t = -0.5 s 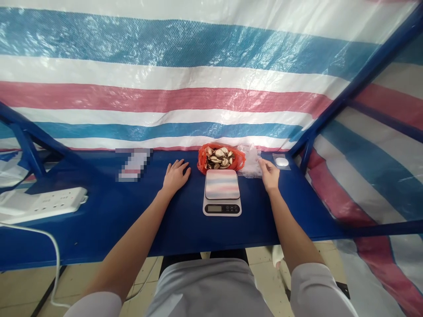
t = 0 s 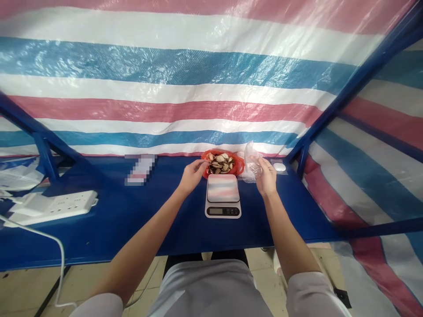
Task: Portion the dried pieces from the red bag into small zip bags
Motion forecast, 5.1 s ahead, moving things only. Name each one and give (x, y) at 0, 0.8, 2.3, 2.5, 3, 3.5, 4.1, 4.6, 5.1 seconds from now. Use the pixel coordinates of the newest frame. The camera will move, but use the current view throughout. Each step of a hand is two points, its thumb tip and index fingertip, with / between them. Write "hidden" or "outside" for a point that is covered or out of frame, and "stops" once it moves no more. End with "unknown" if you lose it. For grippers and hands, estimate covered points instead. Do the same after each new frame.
small clear zip bag: (252, 162) (227, 165) (206, 179) (206, 180) (207, 177) (212, 170) (212, 168) (211, 171) (208, 165)
left hand: (208, 163)/(209, 162) (220, 160)/(215, 156) (216, 159)/(212, 168) (216, 163)/(212, 168) (216, 168)/(210, 172) (219, 178)/(212, 154) (218, 173)/(213, 156) (219, 176)/(215, 158) (214, 169)/(210, 156)
right hand: (259, 158)/(254, 158) (238, 163)/(233, 163) (217, 169)/(214, 171) (217, 169)/(215, 169) (219, 167)/(218, 172) (217, 165)/(217, 169) (220, 162)/(218, 163) (210, 168)/(210, 172) (216, 160)/(214, 159)

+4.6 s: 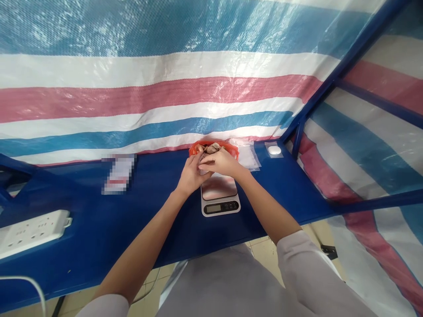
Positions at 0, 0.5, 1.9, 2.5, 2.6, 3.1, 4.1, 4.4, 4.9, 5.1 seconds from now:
small clear zip bag: (202, 167) (197, 161) (193, 155) (193, 156) (194, 157) (195, 156) (199, 166) (199, 165) (195, 161) (191, 160)
pinch of dried slices: hidden hidden hidden hidden (211, 153) (211, 146) (203, 158) (201, 159) hidden hidden
left hand: (212, 172)/(205, 152) (206, 165)/(199, 150) (201, 157)/(195, 143) (201, 157)/(197, 145) (202, 158)/(197, 145) (204, 160)/(199, 145) (213, 165)/(212, 153) (212, 164)/(210, 153) (202, 161)/(200, 147) (196, 157)/(193, 147)
right hand: (201, 165)/(201, 170) (206, 155)/(203, 154) (210, 151)/(211, 148) (209, 152)/(208, 151) (209, 152)/(208, 152) (215, 147)/(211, 143) (206, 158)/(202, 160) (205, 158)/(198, 157) (213, 149)/(208, 151) (214, 157)/(210, 159)

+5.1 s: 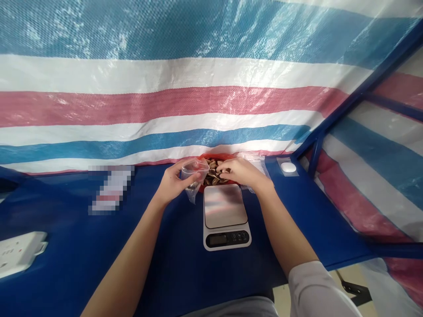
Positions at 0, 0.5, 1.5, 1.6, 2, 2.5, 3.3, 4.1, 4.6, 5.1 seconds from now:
small clear zip bag: (195, 178) (195, 179) (197, 180) (197, 181) (201, 181) (204, 179) (201, 186) (201, 182) stops
pinch of dried slices: hidden hidden hidden hidden (221, 169) (221, 165) (206, 176) hidden hidden hidden
left hand: (201, 175)/(198, 161) (202, 177)/(200, 163) (204, 178)/(203, 164) (205, 177)/(203, 164) (209, 180)/(207, 165) (214, 182)/(213, 170) (218, 187)/(216, 173) (213, 182)/(212, 170) stops
right hand: (222, 174)/(217, 176) (213, 180)/(211, 173) (215, 172)/(214, 173) (214, 172)/(214, 172) (222, 165)/(218, 163) (220, 165)/(216, 160) (209, 179)/(203, 177) (228, 176)/(222, 174) (225, 177)/(220, 175) unknown

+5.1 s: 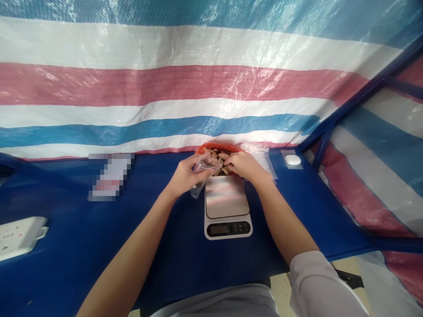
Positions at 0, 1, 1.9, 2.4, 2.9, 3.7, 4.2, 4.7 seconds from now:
small clear zip bag: (202, 172) (202, 172) (202, 177) (201, 177) (202, 177) (203, 190) (207, 187) (228, 195)
pinch of dried slices: hidden (228, 161) (209, 167) hidden hidden hidden hidden hidden
left hand: (215, 172)/(214, 161) (215, 172)/(213, 158) (221, 177)/(219, 168) (220, 179)/(217, 162) (221, 177)/(217, 160) (207, 180)/(207, 177) (211, 173)/(210, 171) (216, 199)/(217, 183)

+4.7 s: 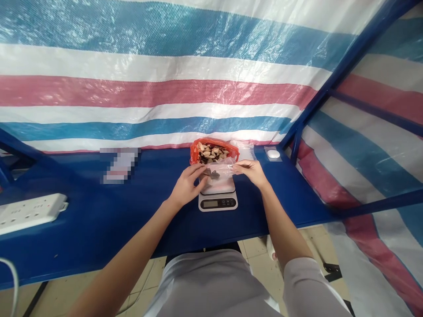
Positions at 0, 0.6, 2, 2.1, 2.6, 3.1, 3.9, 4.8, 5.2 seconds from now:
left hand: (207, 178)/(208, 167) (210, 177)/(212, 169) (189, 184)/(187, 172) (189, 184)/(187, 172) unknown
right hand: (233, 167)/(232, 167) (236, 166)/(235, 168) (242, 177)/(242, 168) (242, 177)/(242, 168) (242, 177)/(242, 168) (242, 177)/(242, 168) (236, 170)/(235, 165) (228, 169)/(227, 166) (226, 161)/(224, 159)

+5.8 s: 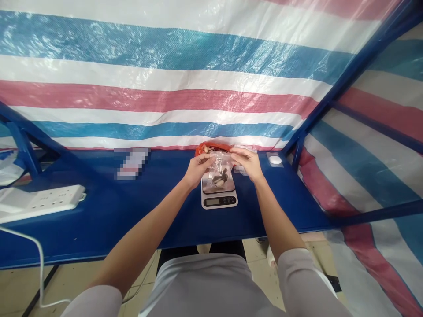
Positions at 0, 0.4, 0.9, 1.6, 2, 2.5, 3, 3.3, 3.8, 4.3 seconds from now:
small clear zip bag: (217, 173) (216, 173) (217, 175) (213, 176) (214, 176) (213, 178) (215, 178) (215, 178) (214, 181) (215, 182)
left hand: (217, 158)/(216, 159) (214, 152)/(215, 155) (211, 158)/(210, 161) (205, 158)/(205, 160) (206, 159)/(206, 162) (208, 161)/(206, 163) (206, 160)/(205, 162) (207, 160)/(205, 163) (211, 163)/(209, 164) (211, 164)/(209, 164)
right hand: (231, 155)/(229, 151) (226, 154)/(223, 156) (226, 156)/(225, 160) (223, 159)/(222, 166) (222, 159)/(221, 162) (220, 161)/(220, 166) (221, 161)/(221, 166) (220, 161)/(218, 164) (218, 163)/(218, 167) (220, 164)/(220, 168)

